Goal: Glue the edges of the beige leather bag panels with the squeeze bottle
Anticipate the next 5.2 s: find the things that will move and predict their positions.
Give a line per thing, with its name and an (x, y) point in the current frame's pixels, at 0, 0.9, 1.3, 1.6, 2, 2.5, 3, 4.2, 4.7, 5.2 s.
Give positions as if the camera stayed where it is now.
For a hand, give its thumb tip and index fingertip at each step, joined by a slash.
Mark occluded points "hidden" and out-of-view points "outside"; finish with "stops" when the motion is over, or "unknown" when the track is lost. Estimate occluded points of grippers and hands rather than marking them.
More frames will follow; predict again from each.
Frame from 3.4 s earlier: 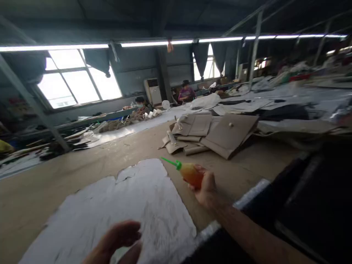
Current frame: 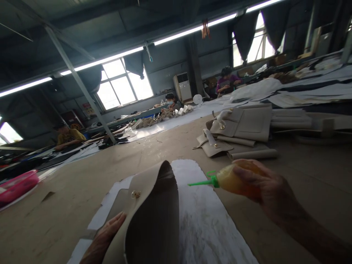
amber glue squeeze bottle with green nozzle: (238, 180) (207, 177) (210, 167) (207, 164) (209, 170) (209, 172) (208, 174) (212, 172) (208, 174) (207, 175)
beige leather bag panel with gold clasp: (144, 219) (139, 207) (140, 201) (144, 203) (144, 201) (143, 201) (143, 202) (142, 201) (142, 204) (143, 207)
left hand: (130, 215)/(130, 211) (136, 206)/(138, 207) (134, 205)/(135, 206) (135, 209)/(137, 211) (134, 207)/(134, 209) (134, 207)/(132, 209) (132, 196)/(137, 198) (137, 206)/(134, 208) unknown
right hand: (231, 166)/(234, 164) (201, 174)/(207, 164) (205, 163)/(210, 154) (202, 163)/(206, 152) (206, 171)/(208, 157) (205, 174)/(208, 159) (205, 174)/(208, 161) (206, 171)/(211, 158) (203, 174)/(207, 161) (201, 174)/(205, 163)

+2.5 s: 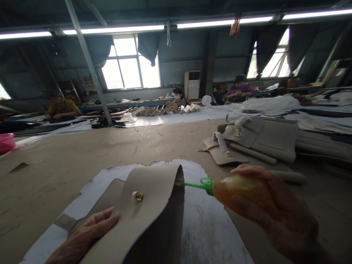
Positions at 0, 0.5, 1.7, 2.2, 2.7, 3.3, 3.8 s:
amber glue squeeze bottle with green nozzle: (239, 192) (239, 195) (240, 191) (235, 193) (232, 194) (231, 210) (237, 235)
beige leather bag panel with gold clasp: (141, 217) (140, 219) (141, 220) (140, 222) (140, 225) (139, 231) (136, 235)
left hand: (123, 212)/(119, 213) (123, 198)/(127, 198) (128, 213)/(122, 213) unknown
right hand: (233, 192)/(239, 173) (234, 194)/(240, 176) (233, 189)/(239, 172) (228, 192)/(235, 175) (224, 190)/(231, 176) (224, 206)/(229, 190) (229, 229)/(230, 207)

